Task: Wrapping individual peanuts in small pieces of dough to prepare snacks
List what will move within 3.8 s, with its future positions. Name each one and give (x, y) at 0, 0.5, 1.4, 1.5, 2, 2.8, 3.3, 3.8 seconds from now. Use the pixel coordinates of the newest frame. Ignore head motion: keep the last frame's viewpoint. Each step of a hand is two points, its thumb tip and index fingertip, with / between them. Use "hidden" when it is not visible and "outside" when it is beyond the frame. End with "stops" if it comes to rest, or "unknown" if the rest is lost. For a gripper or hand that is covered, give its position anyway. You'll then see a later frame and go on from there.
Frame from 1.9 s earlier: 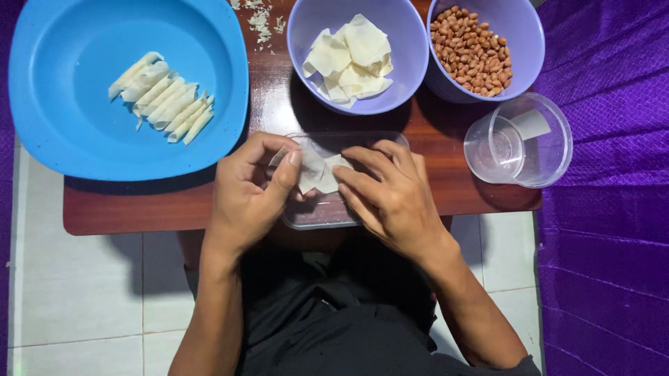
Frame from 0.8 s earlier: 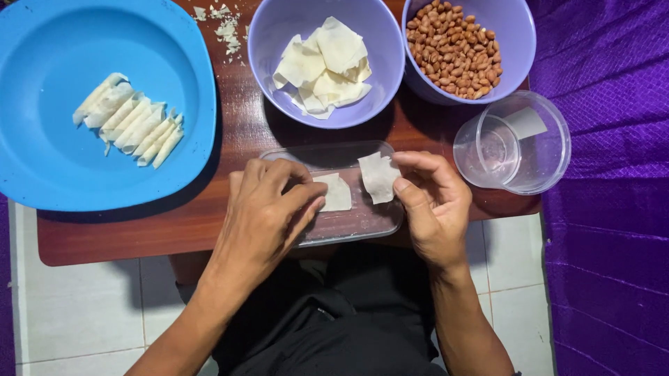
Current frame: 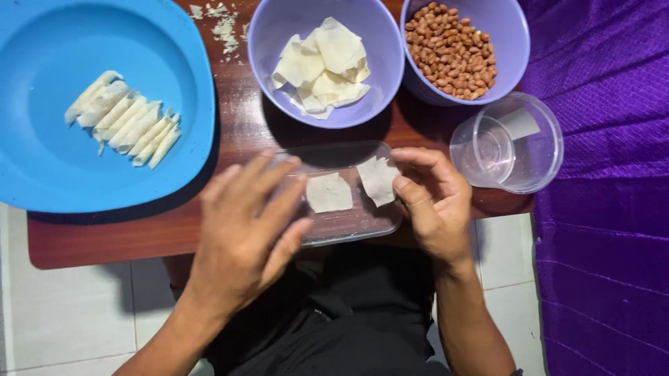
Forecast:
small square dough wrapper: (329, 193) (329, 193) (329, 193) (329, 193) (329, 193) (345, 199) (349, 203) (339, 205)
small square dough wrapper: (378, 180) (324, 196) (336, 190) (345, 188) (345, 188) (344, 199) (349, 199) (340, 200)
left hand: (310, 223)/(303, 180) (295, 205)/(295, 180) (323, 204)/(325, 182) (339, 219)/(343, 176) (339, 224)/(344, 180) (335, 209)/(332, 208) (341, 206)/(342, 195) (335, 195)/(337, 184)
right hand: (398, 177)/(397, 155) (335, 188)/(318, 167) (350, 185)/(349, 175) (371, 168)/(366, 162) (377, 173)/(372, 167) (367, 209)/(372, 174) (361, 199)/(366, 165) (348, 190)/(344, 147)

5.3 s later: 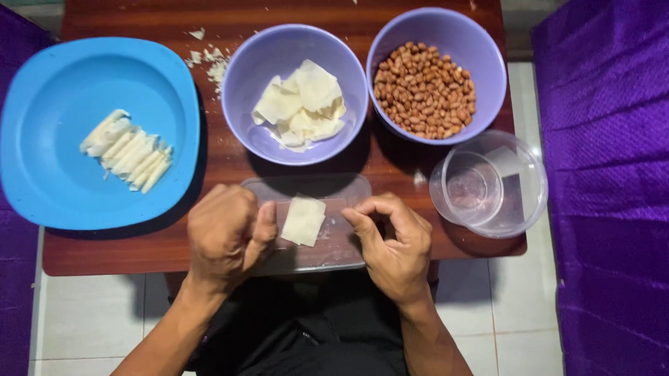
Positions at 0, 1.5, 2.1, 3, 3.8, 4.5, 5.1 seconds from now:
left hand: (274, 208)/(250, 239) (377, 100)/(381, 80) (380, 100)/(386, 78) stops
right hand: (351, 208)/(356, 208) (433, 57)/(426, 45) (469, 63)/(454, 59) (441, 46)/(435, 55) (457, 85)/(455, 90) (465, 55)/(448, 46) (456, 58)/(449, 56)

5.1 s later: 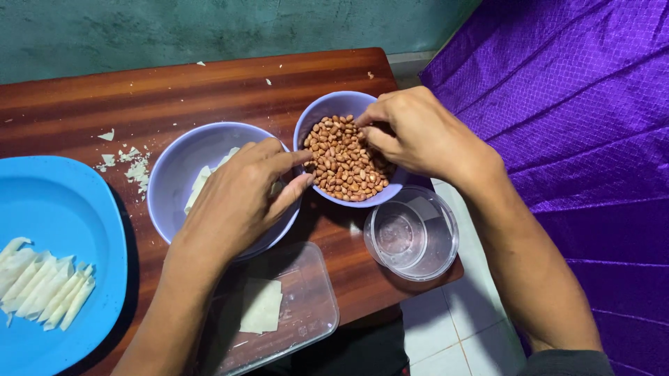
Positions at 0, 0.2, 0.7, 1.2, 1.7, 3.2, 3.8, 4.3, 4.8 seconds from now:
right hand: (366, 131)/(360, 127) (325, 180)/(310, 133) (357, 123)/(336, 121) (354, 199)/(327, 139) (356, 135)/(340, 130) (373, 134)/(358, 132) (338, 147)/(320, 133) (326, 175)/(322, 154) (351, 126)/(347, 125)

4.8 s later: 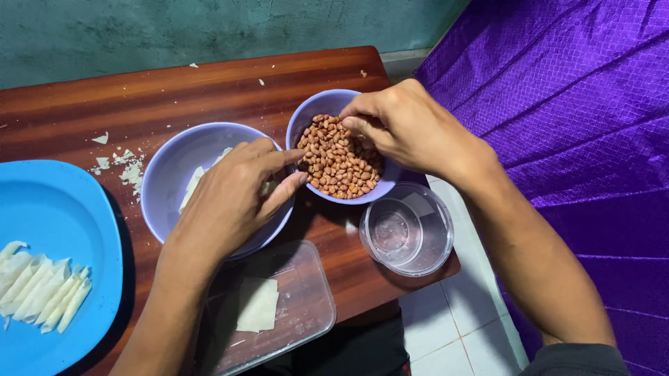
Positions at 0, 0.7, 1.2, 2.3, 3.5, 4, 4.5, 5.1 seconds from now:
peanut: hidden hidden (351, 133) (261, 326) hidden hidden hidden hidden
left hand: (304, 179)/(304, 156) (305, 181)/(307, 156) (305, 180)/(305, 160) (261, 336)/(253, 326) (250, 329)/(259, 313) (260, 350)/(251, 313) (260, 329)/(246, 325) (257, 322)/(246, 323)
right hand: (344, 123)/(340, 123) (358, 137)/(345, 132) (350, 135)/(350, 148) (267, 327)/(258, 319) (267, 321)/(261, 311) (265, 325)/(260, 309) (263, 331)/(261, 316) (258, 329)/(257, 318)

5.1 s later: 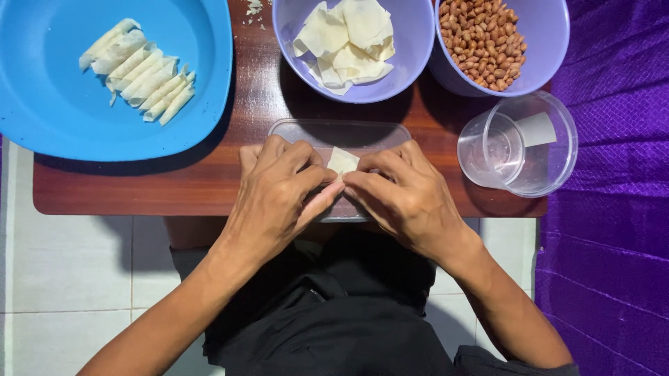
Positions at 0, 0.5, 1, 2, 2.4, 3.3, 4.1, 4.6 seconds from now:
small square dough wrapper: (342, 165) (343, 164) (341, 162) (339, 159) (337, 157) (334, 157) (439, 168) (433, 169)
small square dough wrapper: (342, 165) (343, 164) (341, 162) (339, 159) (337, 157) (334, 157) (439, 168) (433, 169)
left hand: (342, 182)/(331, 181) (343, 182)/(333, 180) (344, 186)/(337, 175) (337, 175)/(331, 170) (334, 169)/(331, 161) (333, 194)/(340, 182) (440, 176)/(445, 183) (436, 182)/(442, 190)
right hand: (346, 187)/(348, 176) (345, 184)/(353, 170) (347, 184)/(347, 172) (341, 175)/(346, 167) (341, 171)/(345, 164) (347, 163)/(349, 153) (552, 164)/(513, 159) (491, 252)/(453, 176)

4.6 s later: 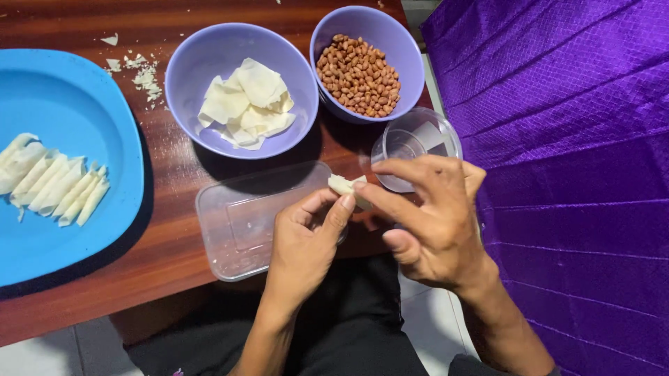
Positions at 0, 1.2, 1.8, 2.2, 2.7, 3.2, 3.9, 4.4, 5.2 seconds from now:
small square dough wrapper: (347, 188) (205, 252) outside outside outside outside outside stops
small square dough wrapper: (347, 188) (205, 252) outside outside outside outside outside stops
left hand: (353, 198)/(361, 203) (227, 259)/(203, 228) (12, 353)/outside outside outside outside outside outside (215, 48)/(217, 56)
right hand: (392, 246)/(357, 191) (226, 279)/(206, 260) (9, 344)/(27, 341) outside outside (2, 132)/(11, 133) outside (243, 111)/(214, 87) (235, 31)/(240, 29)

